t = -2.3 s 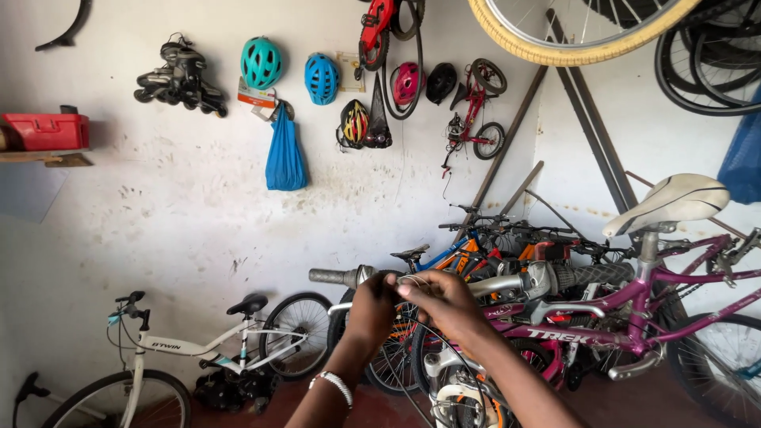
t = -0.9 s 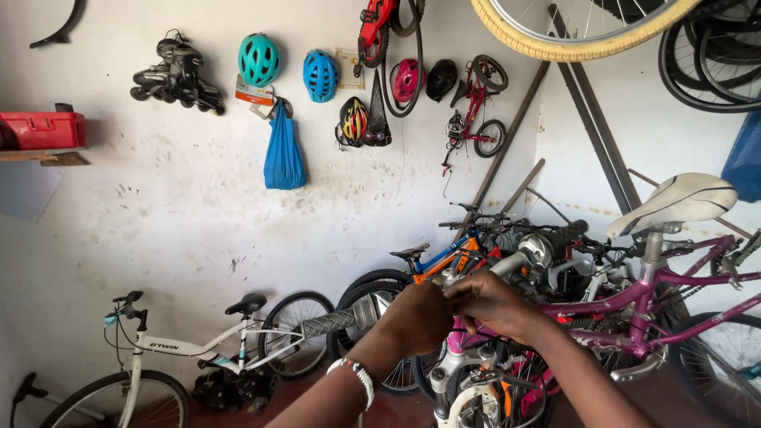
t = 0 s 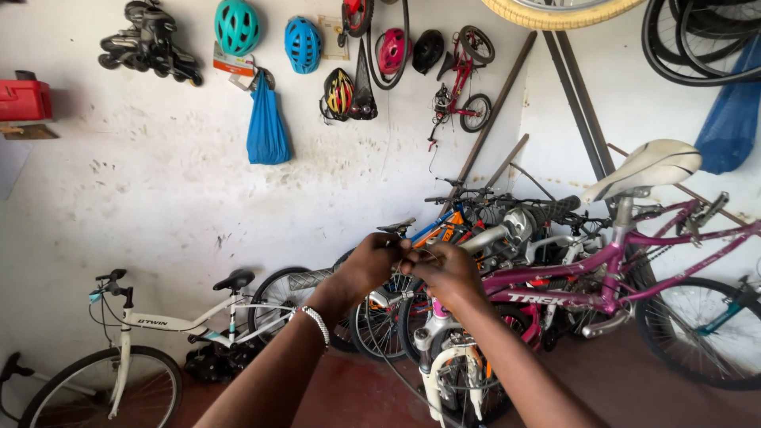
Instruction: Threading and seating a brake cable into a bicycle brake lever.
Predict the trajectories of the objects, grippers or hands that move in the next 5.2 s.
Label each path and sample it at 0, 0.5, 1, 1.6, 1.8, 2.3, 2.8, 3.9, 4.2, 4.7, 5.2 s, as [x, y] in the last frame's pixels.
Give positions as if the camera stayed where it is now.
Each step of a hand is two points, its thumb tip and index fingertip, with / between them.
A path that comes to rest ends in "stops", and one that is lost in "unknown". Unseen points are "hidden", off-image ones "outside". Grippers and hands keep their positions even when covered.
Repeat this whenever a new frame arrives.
thin silver brake cable: [413, 258] [409, 264] [412, 259] [406, 254] [404, 255] [413, 260] [402, 256] [402, 258] [406, 258] [398, 248] [402, 254]
left hand: [408, 243]/[417, 253] [411, 250]/[419, 264] [403, 246]/[410, 253] [405, 249]/[410, 257] [405, 248]/[410, 251] [404, 247]/[411, 250] [397, 238]/[412, 245] [397, 237]/[408, 249] [399, 239]/[406, 254] [391, 235]/[400, 245] [395, 240]/[403, 253]
right hand: [415, 261]/[416, 258] [412, 267]/[411, 269] [417, 268]/[423, 256] [420, 300]/[410, 285] [407, 270]/[408, 279] [420, 245]/[420, 246] [409, 297]/[409, 293] [409, 235]/[404, 260] [414, 241]/[403, 259] [402, 254]/[396, 254] [397, 259]/[401, 252]

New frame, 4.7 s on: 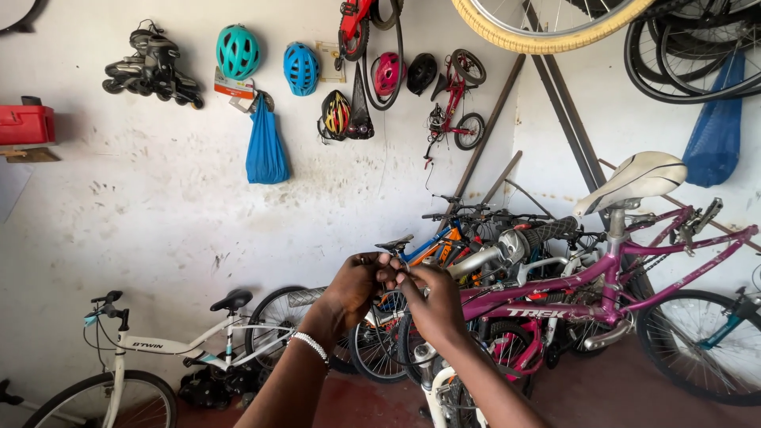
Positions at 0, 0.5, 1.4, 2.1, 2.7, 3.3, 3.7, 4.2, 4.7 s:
thin silver brake cable: [398, 269] [402, 274] [396, 272] [398, 275] [395, 275] [394, 284] [394, 308] [392, 313] [402, 292]
left hand: [390, 255]/[400, 266] [395, 261]/[403, 273] [384, 254]/[397, 261] [387, 257]/[400, 264] [386, 256]/[398, 265] [393, 263]/[404, 278] [399, 266]/[408, 283] [386, 259]/[396, 268] [377, 256]/[380, 272]
right hand: [402, 275]/[396, 275] [397, 279]/[401, 272] [409, 273]/[421, 259] [401, 283]/[401, 284] [401, 284]/[398, 280] [396, 297]/[395, 294] [391, 295]/[397, 303] [441, 309]/[441, 301] [490, 336]/[515, 367]

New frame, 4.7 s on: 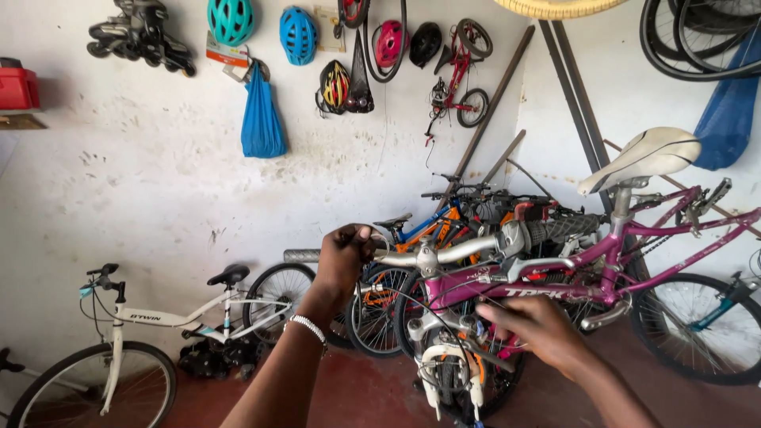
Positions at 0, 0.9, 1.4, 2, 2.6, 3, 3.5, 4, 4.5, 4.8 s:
thin silver brake cable: [392, 264] [451, 286] [382, 243] [377, 234] [383, 249] [383, 242] [386, 244] [385, 245] [386, 243] [422, 213]
left hand: [369, 227]/[370, 243] [368, 224]/[374, 235] [367, 223]/[374, 234] [369, 220]/[375, 233] [372, 224]/[377, 237] [372, 226]/[381, 234] [373, 226]/[382, 232] [374, 226]/[383, 231] [380, 233]/[385, 240] [381, 234]/[390, 244]
right hand: [481, 310]/[505, 340] [556, 380]/[571, 382] [464, 284]/[500, 248] [486, 360]/[533, 292] [392, 274]/[395, 270] [384, 271]/[394, 267] [406, 284]/[406, 278] [390, 260]/[391, 261] [390, 243]/[390, 244] [475, 186]/[471, 185]

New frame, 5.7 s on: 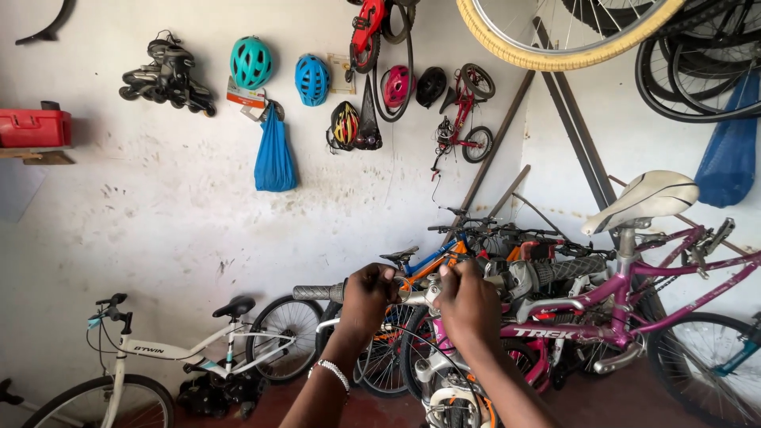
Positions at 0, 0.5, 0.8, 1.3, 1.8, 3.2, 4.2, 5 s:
thin silver brake cable: [420, 273] [411, 259] [453, 247] [426, 294] [403, 321] [430, 250] [405, 307] [413, 276]
left hand: [392, 269]/[400, 280] [393, 273]/[395, 276] [396, 276]/[406, 285] [395, 282]/[400, 283] [388, 279]/[398, 281] [391, 278]/[404, 289] [378, 279]/[378, 296] [372, 286]/[379, 298]
right hand: [439, 272]/[442, 279] [405, 277]/[404, 274] [524, 200]/[515, 202] [409, 305]/[404, 295] [391, 326]/[392, 316] [474, 224]/[462, 234] [439, 337]/[422, 327] [444, 250]/[422, 263]

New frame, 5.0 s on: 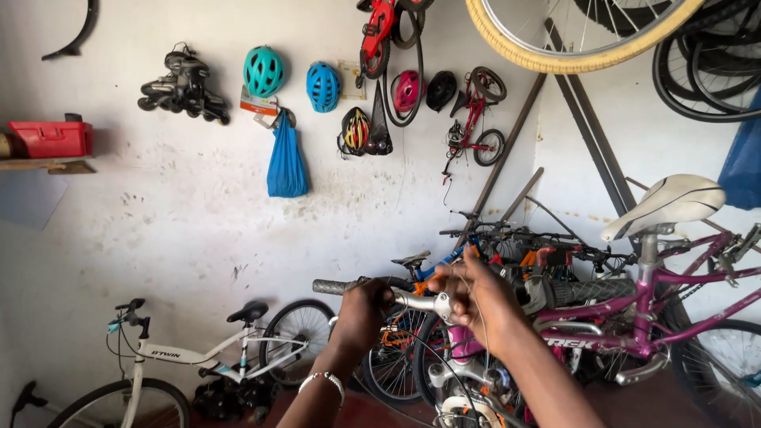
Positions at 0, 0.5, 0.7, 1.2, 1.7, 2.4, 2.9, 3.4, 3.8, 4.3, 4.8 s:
thin silver brake cable: [426, 285] [394, 298] [394, 299] [395, 300] [393, 299] [392, 298] [390, 305] [396, 301] [433, 336] [429, 343] [423, 341]
left hand: [384, 295]/[391, 307] [383, 297]/[387, 297] [381, 299]/[388, 306] [375, 309]/[388, 305] [380, 294]/[385, 298] [379, 294]/[384, 301] [375, 308]/[385, 306] [376, 303]/[385, 304] [381, 296]/[386, 299] stops
right hand: [458, 260]/[435, 273] [383, 306]/[398, 294] [389, 306]/[394, 307] [389, 312]/[408, 293] [400, 306]/[409, 293] [404, 300]/[406, 294] [390, 297]/[391, 296] [407, 317]/[406, 312] [518, 385]/[510, 388] [533, 409]/outside [494, 390]/[471, 407]

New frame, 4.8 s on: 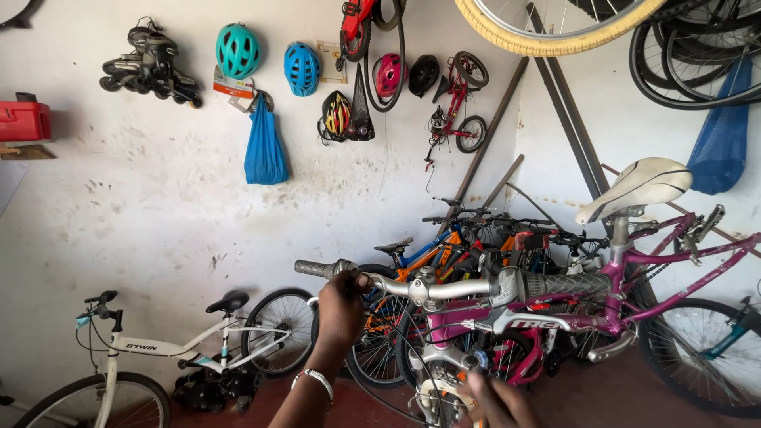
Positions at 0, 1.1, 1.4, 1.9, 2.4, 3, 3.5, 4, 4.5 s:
thin silver brake cable: [404, 327] [363, 289] [375, 285] [381, 294] [380, 305] [358, 291] [360, 296] stops
silver handlebar of the purple Trek bicycle: [421, 290] [422, 274] stops
left hand: [363, 282]/[371, 282] [364, 291]/[365, 280] [389, 283]/[385, 302] [411, 307]/[411, 317] [388, 294]/[410, 305] [338, 287]/[346, 286] [360, 299]/[359, 297] [345, 301]/[338, 291] [354, 291]/[357, 287]
right hand: [475, 374]/[452, 392] [380, 285]/[383, 297] [378, 271]/[381, 276] [382, 275]/[382, 279] [377, 284]/[380, 290] [378, 285]/[377, 294] [377, 293]/[374, 299] [370, 292]/[371, 306] [376, 292]/[373, 306]

